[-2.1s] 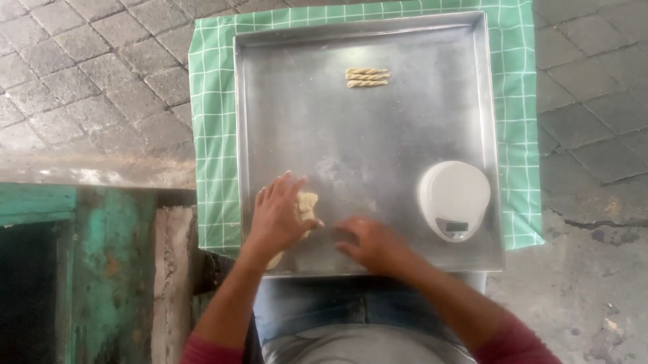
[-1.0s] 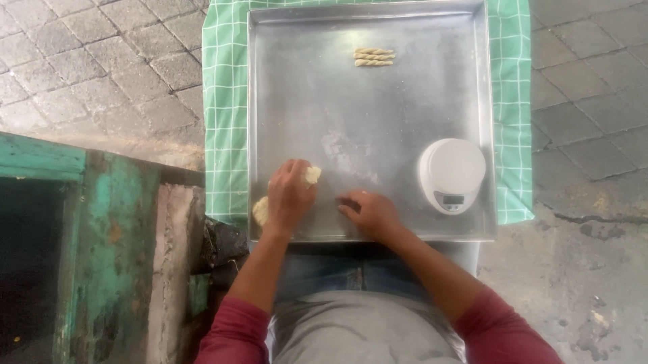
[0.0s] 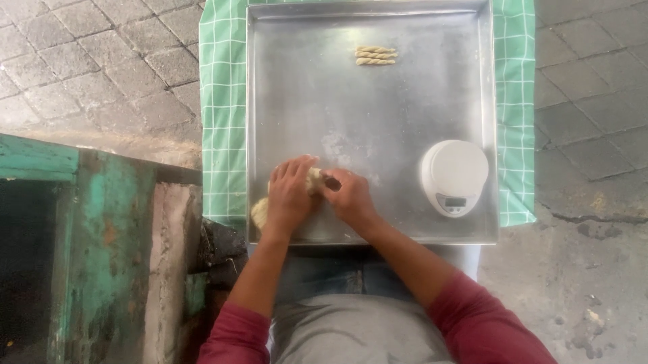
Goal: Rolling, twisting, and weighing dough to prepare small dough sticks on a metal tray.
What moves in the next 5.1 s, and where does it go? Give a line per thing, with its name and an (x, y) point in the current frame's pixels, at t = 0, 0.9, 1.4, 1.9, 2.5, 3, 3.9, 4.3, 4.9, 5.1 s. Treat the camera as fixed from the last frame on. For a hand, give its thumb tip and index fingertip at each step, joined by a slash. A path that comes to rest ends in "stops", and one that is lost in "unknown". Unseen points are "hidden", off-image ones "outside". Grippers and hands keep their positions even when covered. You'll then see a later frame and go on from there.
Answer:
small dough piece: (348, 189) (354, 192) (357, 194) (356, 193) (425, 172) (462, 171) stops
left hand: (316, 183)/(315, 163) (338, 188)/(309, 145) (358, 195)/(358, 194) (357, 192)/(353, 193) (356, 189)/(352, 191) (357, 191)/(354, 192) (365, 198)/(364, 201) (364, 202)/(365, 203) (368, 210)/(363, 207) (359, 204)/(357, 201)
right hand: (317, 185)/(322, 175) (359, 197)/(359, 186) (357, 193)/(359, 183) (351, 195)/(352, 186) (430, 174)/(427, 168) (457, 169)/(467, 172) (358, 209)/(362, 198) (364, 203)/(364, 197) (365, 206)/(367, 201) (371, 209)/(370, 204)

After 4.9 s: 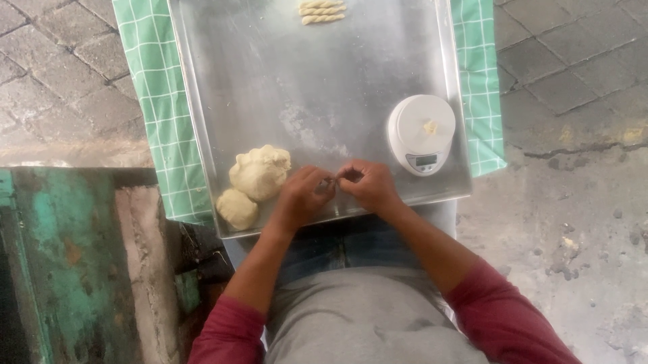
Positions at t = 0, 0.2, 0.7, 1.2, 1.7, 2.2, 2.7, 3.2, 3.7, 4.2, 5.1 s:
left hand: (339, 184)/(334, 182) (329, 179)/(326, 177) (327, 175)/(328, 173) (327, 175)/(328, 173) (328, 173)/(331, 180) (332, 175)/(331, 177) (330, 175)/(329, 177) (318, 168)/(320, 169) (318, 168)/(324, 167) (324, 169)/(326, 170) (331, 175)/(333, 179)
right hand: (336, 181)/(337, 175) (342, 183)/(341, 178) (444, 126)/(441, 124) (444, 120)/(444, 121) (333, 168)/(331, 165) (333, 169)/(330, 165) (332, 172)/(332, 167) (362, 166)/(358, 165) (434, 126)/(437, 127) (358, 174)/(358, 171) (333, 184)/(335, 168)

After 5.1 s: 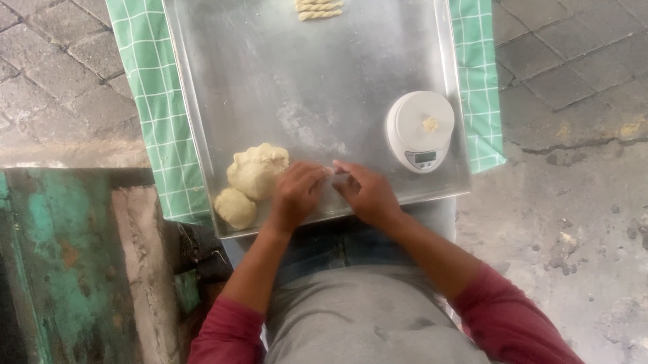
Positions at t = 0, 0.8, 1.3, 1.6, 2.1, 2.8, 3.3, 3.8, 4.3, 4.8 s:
small dough piece: (430, 123) (430, 123) (430, 123) (430, 123) (430, 123) (430, 123) (429, 127) (433, 122) (393, 136) (351, 164)
left hand: (330, 173)/(332, 178) (335, 181)/(334, 181) (324, 170)/(325, 170) (322, 170)/(323, 168) (323, 168)/(323, 167) (318, 165)/(318, 163) (315, 165)/(316, 164) (298, 161)/(300, 164) (264, 165)/(263, 167) (254, 160)/(255, 163)
right hand: (332, 183)/(334, 167) (339, 177)/(337, 180) (444, 123)/(444, 126) (437, 122)/(441, 124) (341, 194)/(345, 190) (352, 185)/(356, 182) (421, 129)/(430, 126) (433, 124)/(438, 122) (402, 133)/(396, 126) (352, 164)/(349, 158)

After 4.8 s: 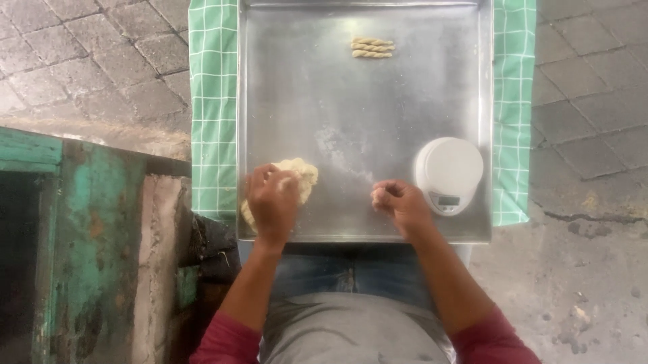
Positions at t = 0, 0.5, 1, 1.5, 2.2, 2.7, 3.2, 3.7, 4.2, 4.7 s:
small dough piece: (377, 193) (362, 194) (359, 198) (363, 201) (362, 201) (360, 201) (364, 201) (363, 197) stops
left hand: (288, 173)/(288, 176) (366, 202)/(363, 197) (360, 197)/(358, 196) (363, 201)/(363, 193) (361, 200)/(361, 195) (361, 200)/(363, 193) (364, 203)/(366, 191) (364, 200)/(365, 187) (365, 203)/(365, 191) (362, 200)/(358, 195)
right hand: (377, 194)/(374, 187) (366, 193)/(362, 179) (359, 200)/(360, 180) (357, 199)/(355, 201) (349, 203)/(350, 206) (356, 200)/(346, 203) (358, 198)/(352, 202) (358, 195)/(355, 199) (354, 199)/(351, 203) (356, 196)/(357, 200)

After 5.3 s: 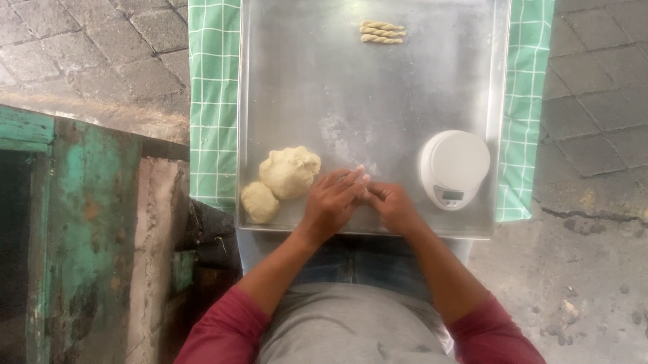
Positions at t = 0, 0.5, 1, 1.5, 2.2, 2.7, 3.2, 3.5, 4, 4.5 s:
small dough piece: (364, 193) (365, 192) (362, 196) (365, 190) (362, 191) (363, 193) (365, 189) (363, 186) (370, 165) hidden
left hand: (366, 193)/(368, 182) (367, 195)/(368, 184) (365, 196)/(368, 183) (366, 193)/(366, 186) (363, 189)/(363, 186) (366, 192)/(369, 180) (363, 189)/(365, 183) (365, 189)/(358, 181) (346, 179)/(348, 163) (258, 77)/(222, 56)
right hand: (357, 190)/(351, 192) (359, 190)/(360, 192) (355, 191)/(350, 191) (366, 185)/(362, 164) (365, 185)/(356, 167) (353, 193)/(351, 191) (365, 182)/(364, 180) (363, 185)/(359, 178) (377, 172)/(378, 150) (337, 160)/(347, 130)

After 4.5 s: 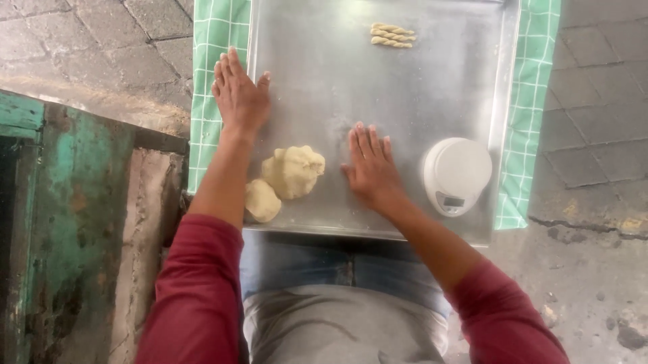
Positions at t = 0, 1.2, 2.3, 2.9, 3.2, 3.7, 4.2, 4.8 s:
left hand: (264, 74)/(228, 50) (263, 70)/(241, 58) stops
right hand: (342, 163)/(353, 133) (328, 141)/(341, 105) (322, 134)/(331, 100) (317, 127)/(328, 91) (332, 155)/(340, 120) (325, 86)/(326, 61) (286, 86)/(299, 39) (304, 111)/(314, 71)

